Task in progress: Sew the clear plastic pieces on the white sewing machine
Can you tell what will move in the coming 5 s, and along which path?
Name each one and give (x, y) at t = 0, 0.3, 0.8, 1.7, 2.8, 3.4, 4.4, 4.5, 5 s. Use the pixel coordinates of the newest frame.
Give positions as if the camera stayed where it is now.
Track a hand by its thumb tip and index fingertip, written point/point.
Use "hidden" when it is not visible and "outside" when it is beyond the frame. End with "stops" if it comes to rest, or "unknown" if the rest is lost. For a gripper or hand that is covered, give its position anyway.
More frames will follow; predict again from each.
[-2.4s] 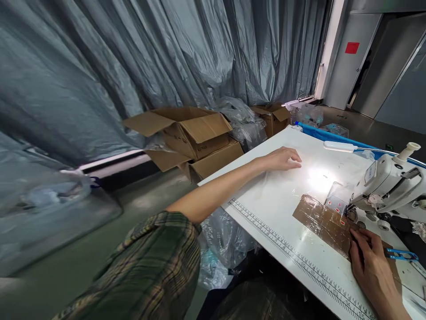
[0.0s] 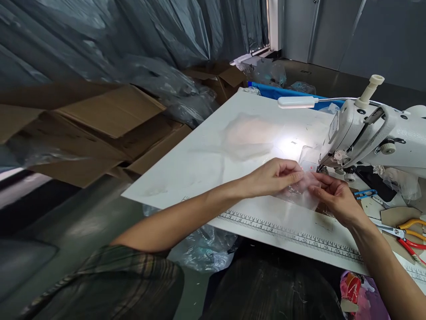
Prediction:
clear plastic piece: (303, 189) (300, 197) (295, 186) (276, 186) (295, 164) (295, 189) (310, 199) (302, 191) (300, 177)
left hand: (308, 177)/(302, 184) (295, 164)/(292, 170) (286, 163)/(285, 169) (263, 165)/(264, 170) (286, 158)/(286, 160) (291, 173)/(292, 171) (321, 193)/(314, 197) (309, 176)/(301, 182) (295, 148)/(298, 151)
right hand: (309, 185)/(303, 174) (308, 196)/(303, 197) (314, 188)/(312, 186) (314, 194)/(312, 189) (316, 189)/(310, 188) (309, 193)/(310, 193) (318, 202)/(306, 194) (313, 197)/(306, 193) (315, 185)/(313, 185)

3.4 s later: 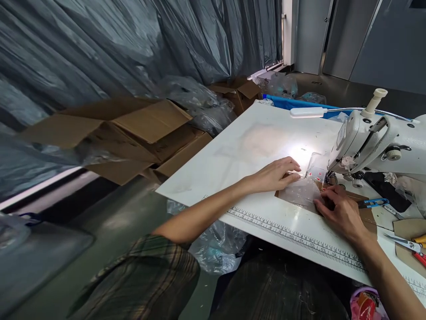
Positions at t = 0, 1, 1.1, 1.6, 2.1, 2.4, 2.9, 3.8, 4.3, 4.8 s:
clear plastic piece: (304, 193) (318, 202) (311, 195) (309, 182) (310, 184) (319, 192) (319, 197) stops
left hand: (300, 177)/(301, 176) (328, 196)/(322, 200) (317, 179)/(310, 186) (305, 154)/(308, 157) (323, 150)/(326, 150) (318, 195)/(320, 186) (322, 186)/(326, 183) (316, 190)/(315, 195) stops
right hand: (317, 198)/(319, 198) (326, 205)/(314, 198) (321, 201)/(314, 197) (324, 190)/(322, 190) (330, 187)/(328, 198) (327, 193)/(327, 195) (326, 193)/(323, 194) (327, 193)/(318, 184) (335, 191)/(324, 185) (329, 200)/(318, 195)

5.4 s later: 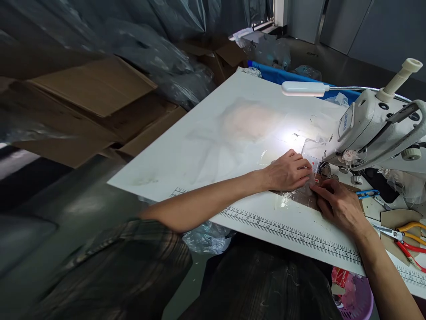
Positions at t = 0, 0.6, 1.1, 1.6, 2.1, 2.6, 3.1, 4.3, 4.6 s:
clear plastic piece: (308, 185) (312, 179) (313, 177) (313, 175) (314, 175) (314, 183) (314, 182) stops
left hand: (308, 176)/(308, 175) (313, 175)/(314, 173) (312, 174)/(316, 172) (313, 175)/(315, 173) (314, 172)/(315, 167) (310, 186)/(308, 188) (309, 189)/(307, 188) (309, 187)/(310, 175) (311, 187)/(312, 172)
right hand: (320, 196)/(310, 187) (320, 194)/(312, 184) (319, 192)/(313, 182) (319, 192)/(312, 182) (323, 190)/(314, 181) (324, 189)/(314, 181) (323, 189)/(314, 180) (321, 185)/(318, 175) (327, 185)/(320, 176)

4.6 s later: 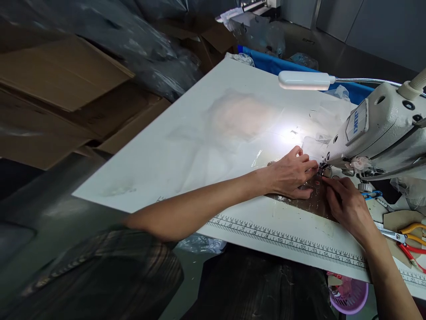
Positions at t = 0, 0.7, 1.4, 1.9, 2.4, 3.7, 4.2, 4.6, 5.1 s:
clear plastic piece: (315, 180) (317, 177) (313, 163) hidden hidden hidden hidden hidden hidden
clear plastic piece: hidden hidden hidden hidden hidden (209, 143) (263, 183) (291, 181) (303, 191)
left hand: (312, 190)/(312, 173) (315, 189)/(313, 169) (315, 185)/(325, 156) unknown
right hand: (329, 187)/(321, 177) (336, 183)/(335, 178) (331, 190)/(326, 178) (330, 189)/(324, 179) (329, 190)/(324, 178) (328, 191)/(326, 180) (330, 190)/(327, 178) (331, 188)/(326, 179) (322, 199)/(313, 201)

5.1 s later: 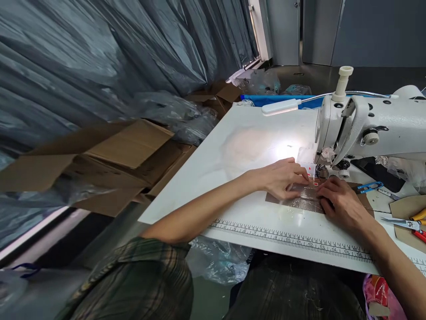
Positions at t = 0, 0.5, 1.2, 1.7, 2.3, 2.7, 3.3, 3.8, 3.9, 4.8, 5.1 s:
clear plastic piece: (303, 193) (307, 194) (300, 192) (300, 183) (308, 191) (308, 192) (310, 191) (309, 193) (309, 193) (308, 191) (307, 190)
left hand: (302, 196)/(308, 191) (307, 191)/(309, 192) (302, 177)/(300, 181) unknown
right hand: (322, 197)/(314, 201) (328, 192)/(318, 193) (310, 199)/(311, 210) (315, 187)/(309, 182) (323, 189)/(310, 186) (320, 204)/(306, 201) (323, 191)/(310, 184) (321, 191)/(311, 183) (321, 191)/(312, 183) (321, 201)/(309, 194) (322, 200)/(308, 195)

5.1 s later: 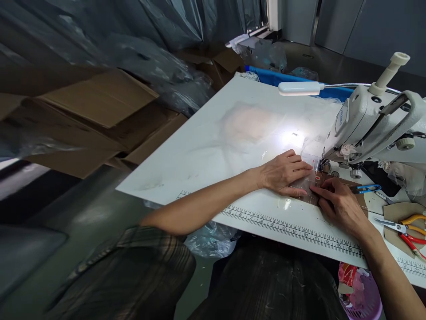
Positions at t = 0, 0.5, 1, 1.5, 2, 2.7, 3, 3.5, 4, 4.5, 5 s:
clear plastic piece: (308, 183) (307, 182) (310, 182) (312, 173) stops
left hand: (307, 196)/(309, 176) (304, 193)/(306, 178) (312, 181)/(310, 171) (314, 173)/(317, 166) (314, 173)/(317, 166) (311, 176)/(311, 177) (309, 185)/(310, 188) (313, 183)/(309, 187) (311, 183)/(309, 188) (307, 187)/(308, 188) (306, 186)/(309, 182)
right hand: (321, 196)/(308, 188) (322, 196)/(308, 188) (322, 196)/(308, 188) (323, 189)/(313, 180) (323, 188)/(313, 180) (325, 187)/(314, 179) (326, 187)/(314, 180) (326, 188)/(314, 179) (324, 189)/(312, 182) (325, 189)/(312, 181) (323, 187)/(314, 177)

